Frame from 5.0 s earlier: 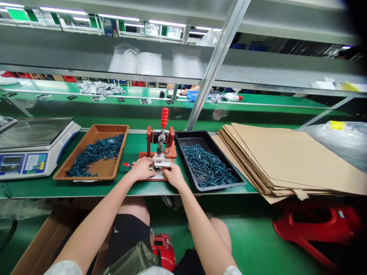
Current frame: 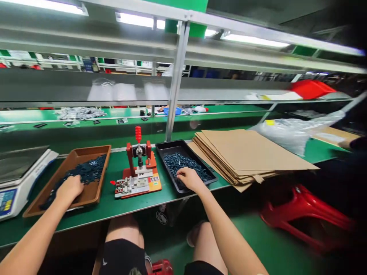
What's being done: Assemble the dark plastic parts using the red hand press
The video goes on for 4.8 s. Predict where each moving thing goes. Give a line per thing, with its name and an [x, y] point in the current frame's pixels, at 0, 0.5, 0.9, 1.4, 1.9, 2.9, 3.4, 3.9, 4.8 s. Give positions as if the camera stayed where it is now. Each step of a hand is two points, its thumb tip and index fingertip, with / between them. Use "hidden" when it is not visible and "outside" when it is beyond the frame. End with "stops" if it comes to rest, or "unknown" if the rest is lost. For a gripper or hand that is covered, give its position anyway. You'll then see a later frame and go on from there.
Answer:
dark blue plastic part: hidden [79, 170] [132, 178] [136, 177] [141, 182] stops
thin dark plastic insert: hidden [161, 182] [158, 182] [157, 181] [154, 181] [147, 182] hidden hidden hidden
left hand: [85, 183]/[82, 183] [87, 170]/[84, 166] [133, 179]/[135, 177] [138, 179]/[139, 180] [141, 180]/[141, 180] [142, 187]/[142, 182] [143, 186]/[142, 183] [143, 186]/[142, 185] [120, 173]/[117, 168]
right hand: [179, 175]/[176, 175] [160, 183]/[160, 185] [157, 184]/[157, 184] [158, 181]/[156, 182] [155, 183]/[155, 182] [146, 181]/[144, 178] [146, 181]/[143, 179] [146, 182]/[143, 180] [147, 180]/[142, 177]

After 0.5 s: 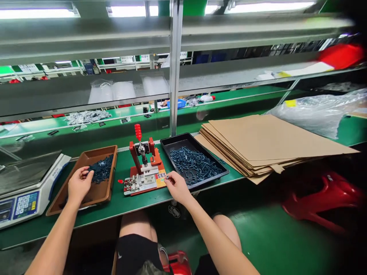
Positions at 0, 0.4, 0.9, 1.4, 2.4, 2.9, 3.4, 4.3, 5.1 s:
dark blue plastic part: [87, 171] [138, 176] [142, 174] [148, 179] [148, 180] [148, 180] [149, 181] [149, 179] hidden
thin dark plastic insert: [167, 178] [164, 178] [162, 177] [160, 178] [154, 179] hidden hidden hidden hidden
left hand: [95, 171]/[92, 167] [139, 177]/[141, 175] [144, 176]/[146, 177] [147, 177]/[148, 177] [149, 184]/[148, 179] [149, 183]/[148, 180] [149, 183]/[149, 181] [125, 172]/[123, 167] [130, 158]/[127, 149]
right hand: [166, 179]/[166, 181] [163, 180]/[163, 181] [164, 177]/[162, 178] [161, 179]/[161, 179] [152, 177]/[150, 175] [152, 178]/[149, 175] [152, 178]/[149, 177] [153, 177]/[148, 174] [154, 175]/[149, 174]

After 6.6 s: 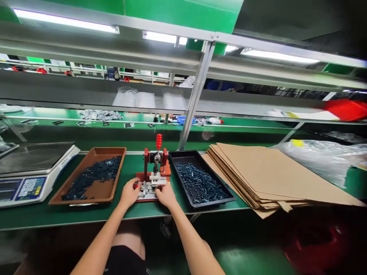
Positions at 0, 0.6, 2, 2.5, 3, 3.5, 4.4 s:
small red-tipped clamp handle: [136, 184] [127, 184] stops
thin dark plastic insert: hidden hidden hidden [169, 193] [170, 194] [169, 192] [159, 188]
left hand: [140, 181]/[140, 180] [135, 207]/[129, 196] [106, 179]/[105, 178] [96, 175]/[98, 172] [148, 188]/[149, 186] [153, 186]/[154, 185] [152, 194]/[154, 188]
right hand: [157, 189]/[154, 181] [158, 202]/[154, 201] [190, 188]/[186, 181] [169, 193]/[169, 190] [169, 194]/[169, 197] [169, 193]/[168, 191] [157, 188]/[155, 186]

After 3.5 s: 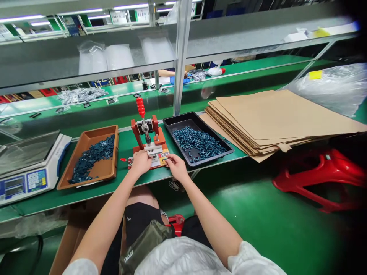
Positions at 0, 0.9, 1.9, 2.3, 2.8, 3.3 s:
small red-tipped clamp handle: [123, 160] [123, 160] [123, 160] [123, 160] [132, 163] hidden
thin dark plastic insert: [166, 158] [156, 157] hidden hidden hidden hidden
left hand: [150, 156]/[151, 156] [151, 163]/[152, 158] [151, 163]/[152, 159] [151, 163]/[152, 160] [137, 162]/[137, 155] [145, 151]/[139, 143]
right hand: [166, 160]/[165, 158] [154, 158]/[152, 156] [155, 157]/[154, 156] [156, 157]/[152, 155] [155, 158]/[150, 155] [156, 155]/[152, 151]

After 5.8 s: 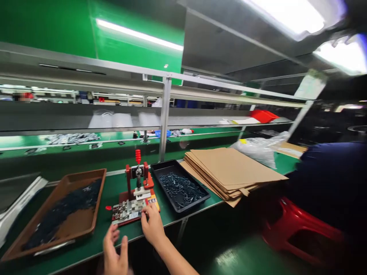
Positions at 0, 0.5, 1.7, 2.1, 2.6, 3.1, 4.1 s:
dark blue plastic part: hidden hidden [82, 195] [117, 198] [135, 201] [136, 204] [137, 205]
thin dark plastic insert: hidden hidden [175, 187] [153, 205] [155, 205] [148, 201] [143, 204]
left hand: [122, 232]/[112, 222] outside [84, 193]/[85, 193] [117, 198]/[117, 195] [137, 202]/[137, 203] [139, 209]/[140, 202] [138, 209]/[139, 204]
right hand: [141, 215]/[137, 214] [167, 197]/[163, 194] [175, 190]/[172, 185] [154, 206]/[151, 206] [156, 207]/[153, 206] [151, 202]/[149, 202] [143, 202]/[139, 200]

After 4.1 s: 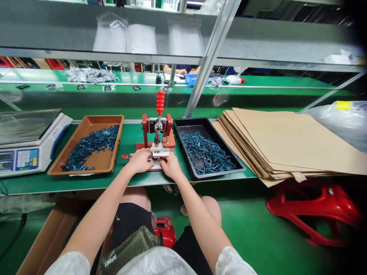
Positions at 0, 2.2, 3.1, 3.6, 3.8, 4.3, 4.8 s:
red ribbed press lever: [161, 102] hidden [166, 130] [158, 101] stops
small red-tipped clamp handle: [124, 157] hidden hidden hidden [137, 155] [122, 154] [124, 156]
dark blue plastic part: [154, 159] hidden hidden hidden [154, 158] [154, 158] [128, 209]

